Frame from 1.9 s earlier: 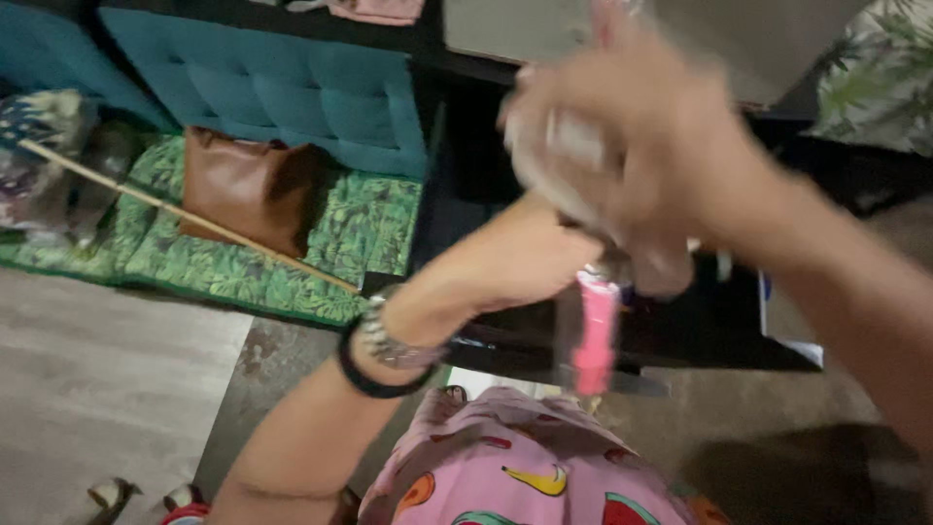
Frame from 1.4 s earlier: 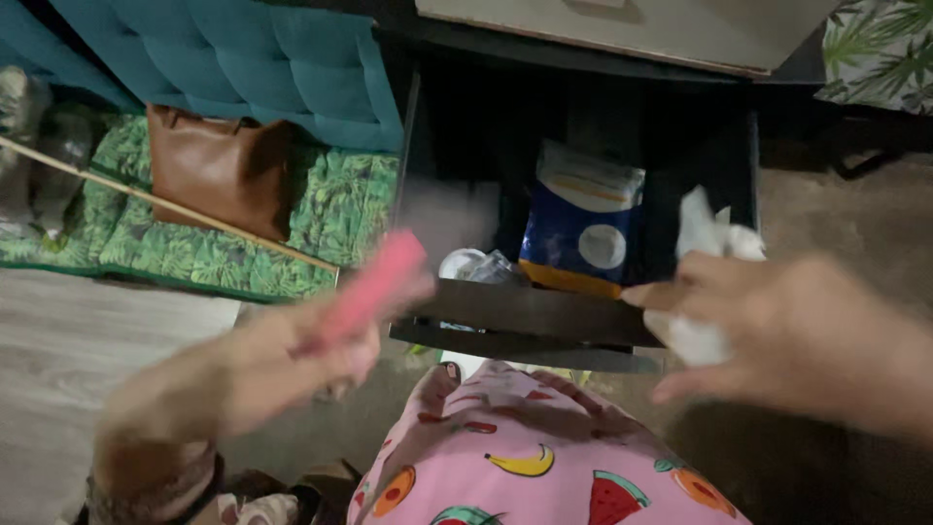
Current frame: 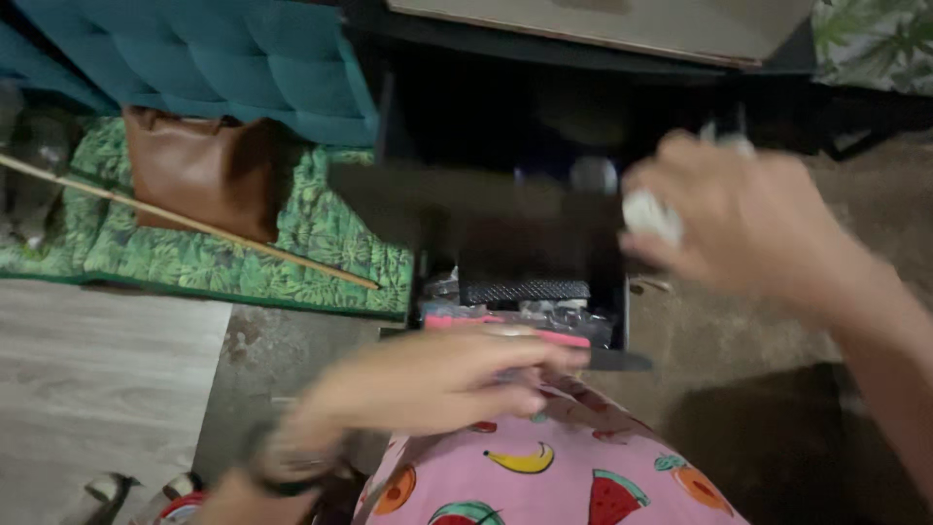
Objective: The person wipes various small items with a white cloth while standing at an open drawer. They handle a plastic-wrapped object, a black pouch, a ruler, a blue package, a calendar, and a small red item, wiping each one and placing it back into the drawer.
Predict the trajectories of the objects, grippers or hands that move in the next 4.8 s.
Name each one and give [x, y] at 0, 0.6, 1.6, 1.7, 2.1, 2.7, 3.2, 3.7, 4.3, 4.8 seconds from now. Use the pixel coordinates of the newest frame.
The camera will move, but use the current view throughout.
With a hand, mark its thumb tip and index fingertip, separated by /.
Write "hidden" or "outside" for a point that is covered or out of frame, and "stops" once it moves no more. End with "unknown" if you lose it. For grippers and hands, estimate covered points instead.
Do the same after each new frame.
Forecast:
white cloth: [659, 216] [696, 366] [691, 338] [726, 266] [502, 136] [519, 104] [559, 145] [619, 146] [500, 128] [568, 104]
blue, white and orange mask package: [571, 175] [585, 244] [568, 214] [541, 208] [502, 251] [523, 221] [490, 134] [494, 178] [501, 59] [472, 135]
large black drawer: [547, 146] [585, 228] [554, 232] stops
left hand: [527, 403]/[569, 360] [548, 172]/[555, 164] [573, 194]/[553, 195] [552, 193]/[544, 192] [452, 128]/[481, 108] [499, 197]/[523, 125] [436, 67]/[500, 83] [408, 82]/[484, 70] [402, 52]/outside [410, 112]/[467, 77]
right hand: [632, 244]/[645, 195] [654, 407]/[655, 343] [652, 370]/[633, 300] [685, 263]/[683, 211] [447, 190]/[427, 92] [511, 120]/[496, 52] [482, 228]/[432, 173] [613, 101]/[595, 69] [494, 164]/[490, 51] [549, 25]/outside

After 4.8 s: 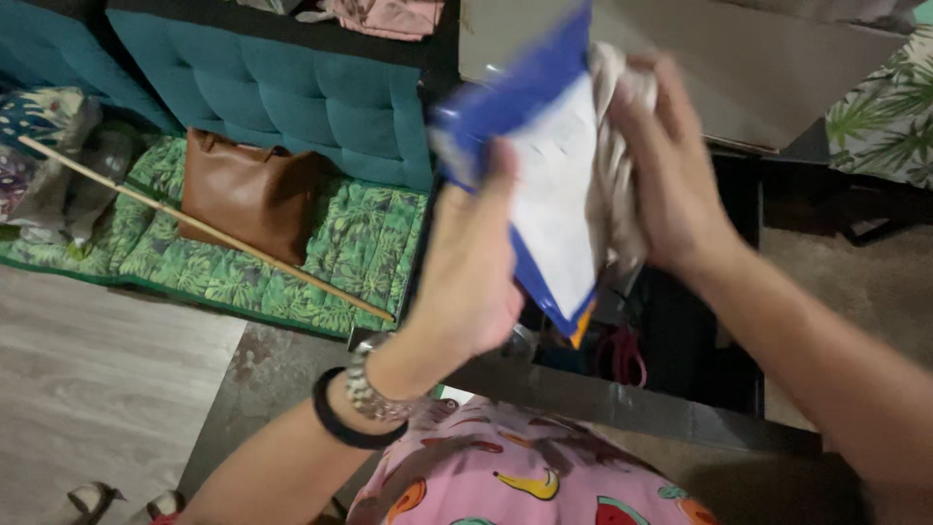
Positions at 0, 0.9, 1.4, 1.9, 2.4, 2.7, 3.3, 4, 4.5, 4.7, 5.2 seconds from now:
white cloth: [618, 160] [658, 187] [702, 362] [673, 201] [671, 203] [669, 209] [679, 394] [673, 390] [662, 377] stops
blue, white and orange mask package: [539, 175] [483, 137] [211, 232] [537, 360] [531, 302] [530, 306] hidden hidden hidden hidden hidden
large black drawer: [590, 284] [590, 284] [603, 264] [592, 174] [590, 175] [590, 181] [603, 263] [603, 263] [596, 262] stops
left hand: [494, 151]/[539, 129] [468, 130]/[521, 99] [234, 303]/[216, 271] [466, 396]/[533, 334] [541, 336]/[558, 283] [578, 394]/[581, 316] [518, 271]/[557, 210] [585, 257]/[568, 230] [575, 241]/[573, 224] [609, 220]/[595, 203] [599, 208]/[595, 202]
right hand: [612, 97]/[601, 75] [639, 125]/[652, 83] [655, 431]/[632, 368] [661, 234]/[651, 177] [661, 240]/[653, 180] [654, 243]/[650, 187] [653, 432]/[637, 371] [650, 426]/[632, 360] [653, 411]/[633, 357] [651, 410]/[637, 360] [644, 426]/[626, 354]

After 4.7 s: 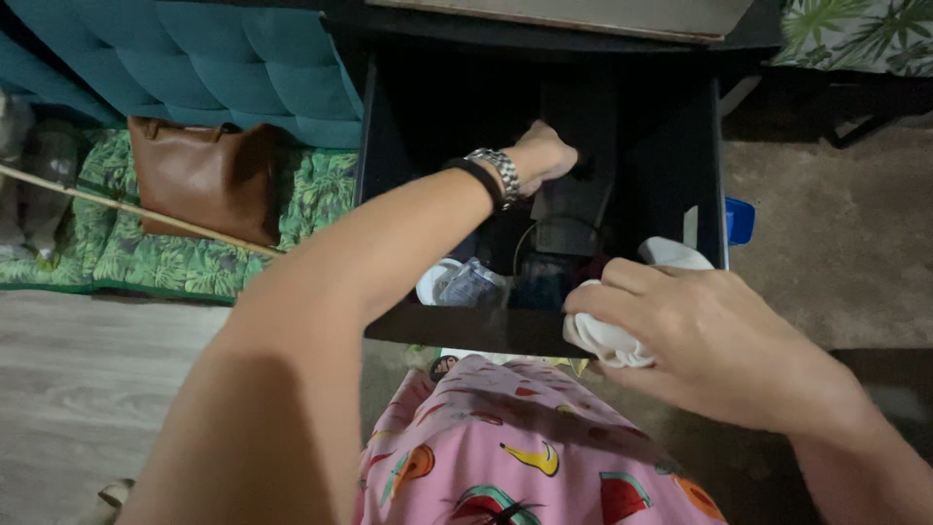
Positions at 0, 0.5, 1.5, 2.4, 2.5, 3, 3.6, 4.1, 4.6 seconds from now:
white cloth: [612, 332] [606, 337] [493, 138] [550, 134] [490, 150] [566, 203] [459, 171] [500, 184] [558, 184]
2024 paper calendar: [574, 175] [574, 179] [270, 366] [348, 232] [402, 224] [423, 177] [323, 261] [367, 261] [410, 251]
thin dark headband: [560, 245] [560, 245] [525, 260] [475, 239] [493, 210] hidden hidden hidden hidden
left hand: [563, 165]/[548, 149] [549, 154]/[546, 148] [461, 182]/[487, 164] [447, 165]/[444, 116] [451, 127]/[454, 99] [429, 100]/[445, 87] [439, 104]/[506, 141] [443, 89]/[514, 115] [489, 89]/[557, 128]
right hand: [601, 367]/[580, 318] [593, 385]/[568, 313] [475, 90]/[461, 80] [520, 85]/[533, 111] [461, 90]/[445, 91] [531, 146]/[516, 140] [448, 138]/[443, 82] [476, 111]/[475, 90] [519, 86]/[519, 109]

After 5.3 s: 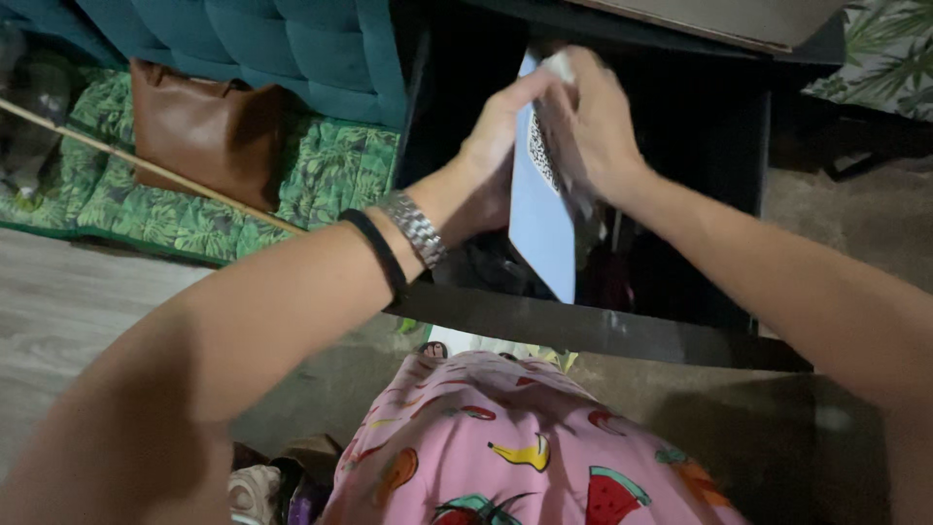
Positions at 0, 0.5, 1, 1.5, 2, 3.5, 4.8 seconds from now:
white cloth: [571, 146] [618, 146] [546, 138] [514, 145] [614, 227] [690, 120] [674, 226]
2024 paper calendar: [542, 182] [555, 162] [536, 207] [500, 173] [527, 143] [517, 292] [481, 285]
large black drawer: [583, 197] [583, 197] [583, 197] [583, 197] [583, 197] [572, 98] [575, 137]
left hand: [546, 63]/[598, 95] [524, 98]/[484, 52] [514, 61]/[574, 98] [475, 54]/[513, 117] [494, 64]/[528, 80] [536, 261]/[529, 233] [511, 350]/[488, 289]
right hand: [557, 71]/[566, 66] [583, 110]/[566, 123] [530, 79]/[519, 87] [498, 145]/[482, 115] [583, 180]/[561, 171] [667, 148]/[667, 89] [649, 251]/[647, 196]

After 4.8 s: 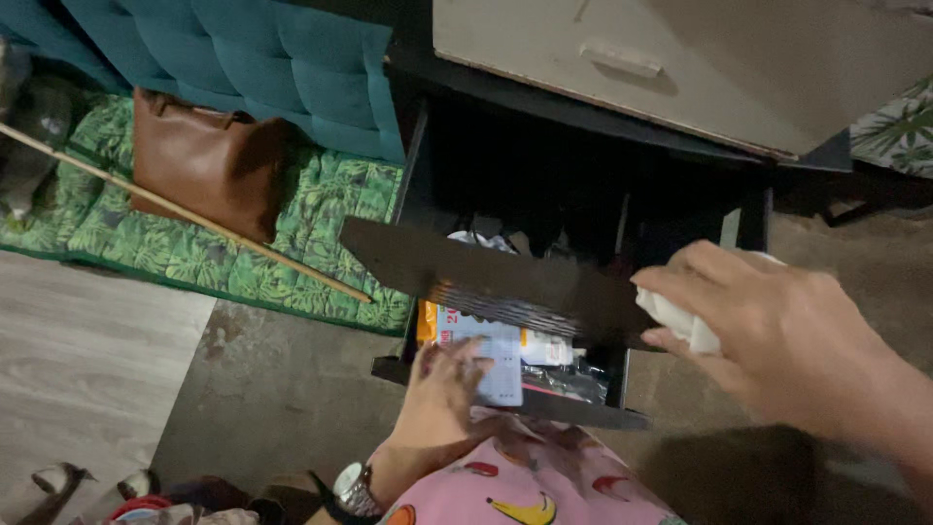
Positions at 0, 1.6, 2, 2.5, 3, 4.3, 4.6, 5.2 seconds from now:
white cloth: [681, 318] [728, 398] [690, 376] [741, 249] [644, 261] [620, 197] [671, 165] [708, 348]
small translucent clipboard: hidden [581, 242] [579, 236] [577, 228] [541, 250] [524, 264] [544, 256] [457, 158]
large black drawer: [576, 226] [605, 298] [592, 309] stops
left hand: [509, 422]/[486, 355] [325, 242]/[320, 223] [601, 272]/[611, 241] [585, 213]/[585, 222] [504, 258]/[531, 238] [466, 121]/[584, 171] [567, 247]/[585, 219] [460, 160]/[435, 115]
right hand: [654, 344]/[652, 281] [703, 446]/[682, 370] [665, 409]/[661, 339] [761, 218]/[744, 166] [666, 227]/[648, 173] [539, 238]/[505, 174] [654, 172]/[642, 103] [706, 384]/[674, 308]

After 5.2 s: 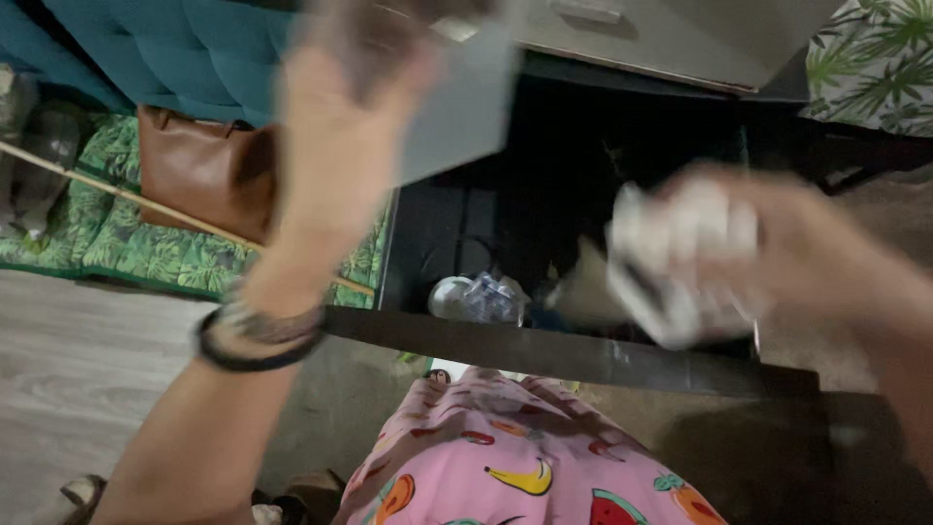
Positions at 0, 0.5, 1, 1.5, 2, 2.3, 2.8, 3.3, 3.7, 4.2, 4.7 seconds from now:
white cloth: [678, 262] [667, 161] [649, 131] [644, 136] [652, 251] [656, 374] [651, 368] [688, 164] [641, 187] [634, 120] [641, 149]
small translucent clipboard: [430, 80] [455, 297] [559, 301] [572, 286] hidden hidden hidden hidden hidden hidden hidden
small clear plastic bottle: [634, 164] [634, 164] [634, 164] [634, 164] [634, 164] [634, 164] [609, 170] [603, 158] [592, 171] [584, 134] [591, 139]
large black drawer: [569, 233] [563, 143] [543, 126] [534, 125] [564, 184] [579, 216] [563, 239] stops
left hand: [432, 80]/[407, 41] [408, 304]/[422, 271] [539, 278]/[540, 249] [597, 254]/[594, 237] [533, 420]/[592, 398] [532, 195]/[544, 168] [598, 171]/[609, 169] [601, 203]/[612, 140] [580, 212]/[585, 122] [581, 160]/[585, 123] [538, 152]/[531, 82]
right hand: [676, 293]/[646, 232] [695, 201]/[666, 169] [658, 152]/[644, 118] [644, 149]/[637, 113] [648, 289]/[642, 225] [664, 415]/[641, 342] [668, 403]/[636, 339] [691, 181]/[695, 98] [624, 203]/[616, 96] [618, 182]/[603, 77] [671, 89]/[636, 74]

